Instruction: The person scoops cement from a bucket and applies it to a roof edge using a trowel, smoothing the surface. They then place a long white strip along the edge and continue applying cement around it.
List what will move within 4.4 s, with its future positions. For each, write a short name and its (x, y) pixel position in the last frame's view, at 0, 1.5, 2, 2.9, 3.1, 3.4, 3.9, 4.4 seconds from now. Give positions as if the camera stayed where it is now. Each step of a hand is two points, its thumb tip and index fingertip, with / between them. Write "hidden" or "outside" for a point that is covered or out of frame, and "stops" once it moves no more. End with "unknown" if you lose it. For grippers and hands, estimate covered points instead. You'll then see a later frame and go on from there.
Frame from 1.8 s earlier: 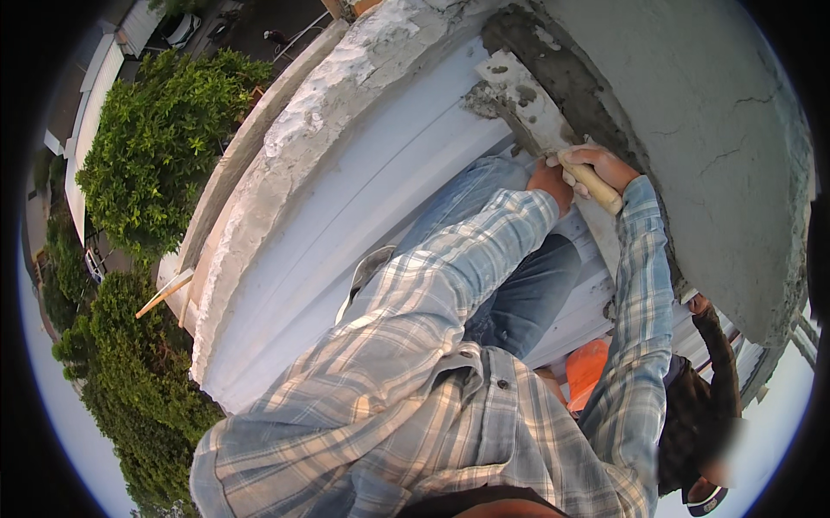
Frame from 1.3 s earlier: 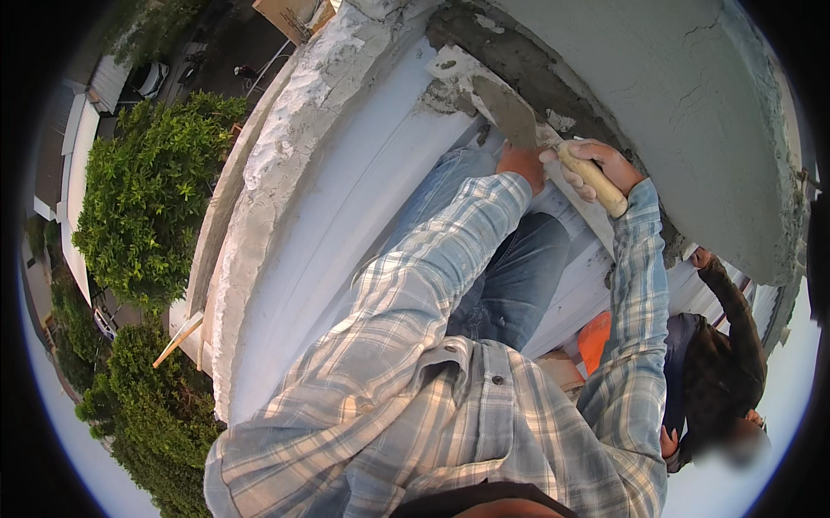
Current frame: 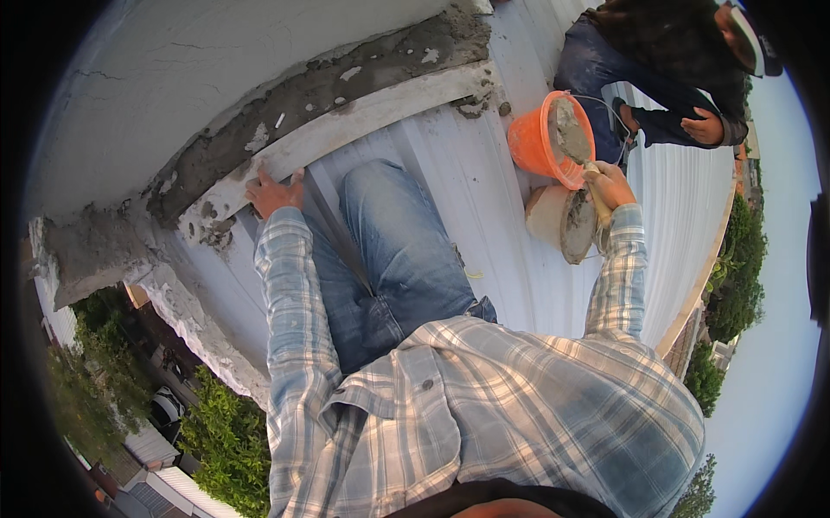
pointed trowel with wooden handle: (584, 162) (269, 123) (585, 249) (570, 233) (574, 236) (581, 247) (599, 253) (371, 146)
left hand: (297, 173)/(257, 164) (314, 164)/(276, 152) (289, 169)/(249, 159) (234, 220)/(217, 221) (253, 192)/(233, 180) (277, 183)/(237, 178) (299, 177)/(263, 167) (304, 186)/(270, 175)
right hand: (590, 175)/(584, 171) (274, 102)/(285, 124) (595, 282)/(589, 279) (564, 239)/(563, 240) (569, 245)/(568, 246) (581, 257)/(581, 258) (604, 273)/(603, 274) (400, 163)/(406, 158)

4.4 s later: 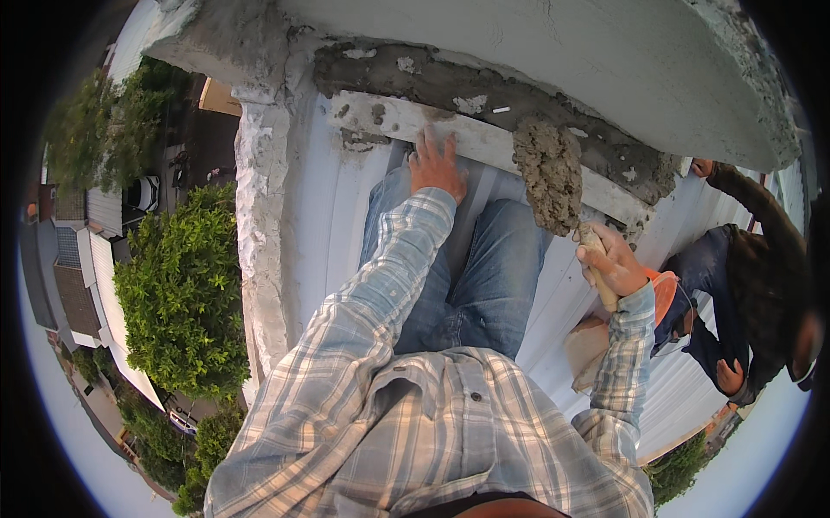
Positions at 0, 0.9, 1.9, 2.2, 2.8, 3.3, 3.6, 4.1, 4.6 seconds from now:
pointed trowel with wooden handle: (565, 214) (476, 106) (397, 78) (398, 84) (532, 129) (550, 151) (605, 289) (606, 413) (588, 361)
left hand: (463, 170)/(444, 135) (465, 174)/(451, 136) (467, 172)/(453, 137) (467, 174)/(453, 140) (452, 172)/(448, 133) (438, 162)/(435, 130) (444, 155)/(432, 125) (423, 138)/(412, 109) (436, 150)/(425, 121)
right hand: (578, 250)/(577, 243) (497, 148)/(503, 126) (420, 100)/(427, 89) (419, 107)/(427, 95) (534, 153)/(542, 144) (562, 173)/(560, 174) (604, 311)/(594, 303) (597, 428)/(594, 427) (572, 375)/(574, 370)

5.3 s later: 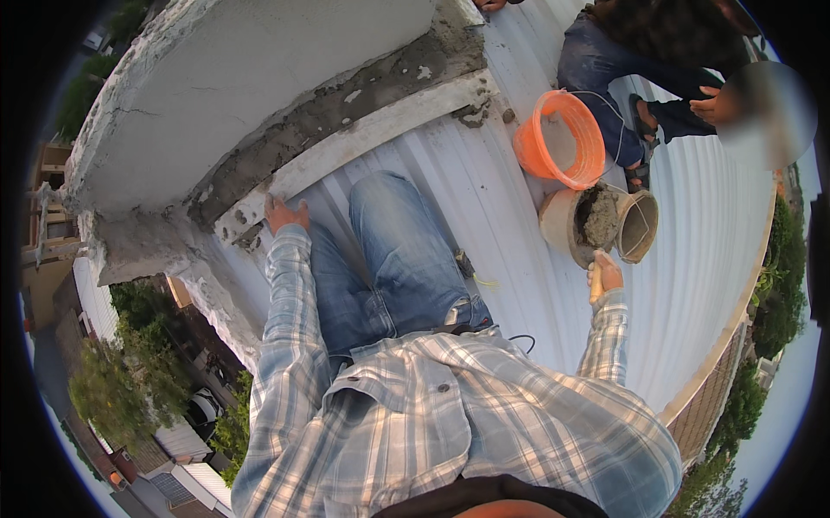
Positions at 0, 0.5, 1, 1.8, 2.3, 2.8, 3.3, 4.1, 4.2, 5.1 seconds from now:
pointed trowel with wooden handle: (598, 241) (608, 255) (474, 130) (359, 140) (451, 89) (421, 98) (481, 73) (483, 82) (468, 70) (467, 80)
left hand: (303, 202)/(280, 193) (316, 188)/(292, 180) (326, 183)/(299, 179) (324, 184)/(299, 179) (322, 185)/(297, 183) (321, 186)/(295, 184) (321, 186)/(294, 183) (321, 187)/(295, 183) (315, 189)/(289, 186) (322, 186)/(297, 183)
right hand: (598, 252)/(594, 251) (612, 278)/(607, 280) (488, 131)/(481, 144) (369, 153)/(378, 152) (457, 97)/(460, 107) (429, 120)/(441, 108) (479, 89)/(485, 91) (481, 86)/(489, 87) (472, 78)/(478, 86) (457, 86)/(457, 94)

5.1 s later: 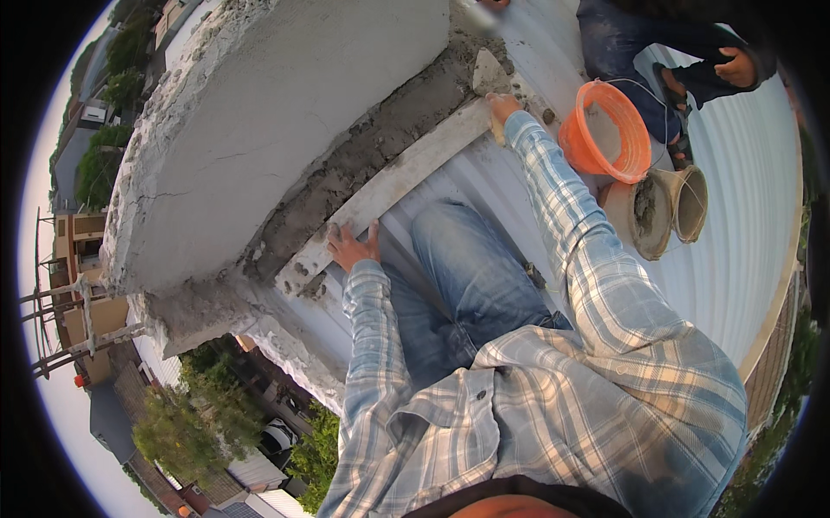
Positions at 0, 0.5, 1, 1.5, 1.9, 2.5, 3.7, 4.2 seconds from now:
pointed trowel with wooden handle: (492, 88) (477, 98) (479, 108) (432, 161) (425, 149) (459, 107) (644, 216) (635, 220)
right hand: (484, 96)/(486, 104) (470, 108)/(469, 119) (479, 119)/(479, 129) (454, 154)/(453, 171) (432, 157)/(436, 171) (461, 117)/(462, 130) (654, 228)/(656, 222) (634, 230)/(631, 236)

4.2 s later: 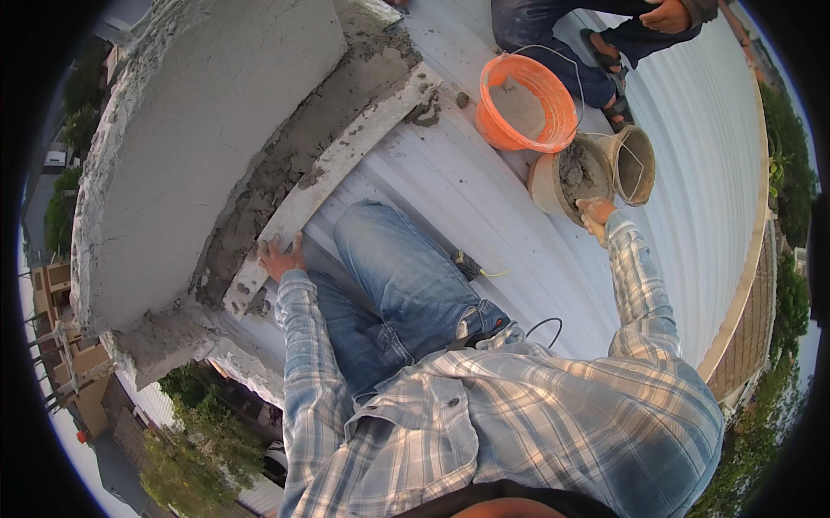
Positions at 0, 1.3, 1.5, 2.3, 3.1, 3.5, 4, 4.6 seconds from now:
pointed trowel with wooden handle: (578, 192) (496, 192) (350, 165) (287, 165) (297, 208) (275, 235) (323, 178) (378, 105)
left hand: (300, 236)/(274, 239) (318, 240)/(288, 228) (315, 243)/(286, 230) (315, 245)/(284, 232) (302, 256)/(286, 232) (302, 260)/(296, 236) (299, 253)/(293, 233) (297, 253)/(290, 237)
right hand: (578, 202)/(576, 209) (513, 208)/(522, 216) (366, 176)/(377, 162) (304, 166)/(287, 152) (303, 211)/(312, 224) (280, 238)/(296, 237) (322, 180)/(331, 191) (393, 111)/(404, 101)

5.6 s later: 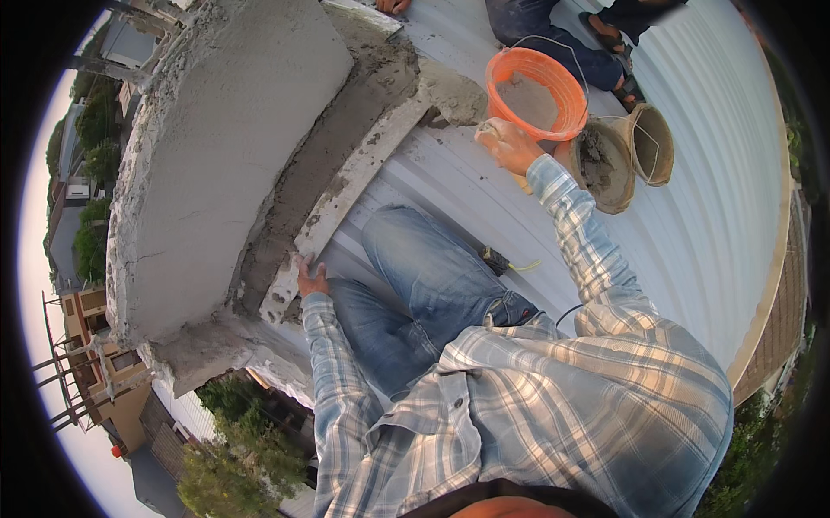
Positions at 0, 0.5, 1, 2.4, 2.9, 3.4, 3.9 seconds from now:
pointed trowel with wooden handle: (469, 111) (636, 172) (604, 180) (307, 223) (282, 240) (322, 230) (284, 294)
left hand: (321, 266)/(311, 253) (319, 266)/(308, 254) (321, 264)/(309, 252) (336, 267)/(310, 267) (330, 275)/(310, 264) (293, 302)/(284, 307) (286, 320)/(282, 313)
right hand: (478, 138)/(485, 136) (646, 187)/(655, 186) (604, 199)/(603, 195) (322, 226)/(328, 218) (294, 241)/(296, 224) (326, 225)/(330, 235) (283, 295)/(293, 303)

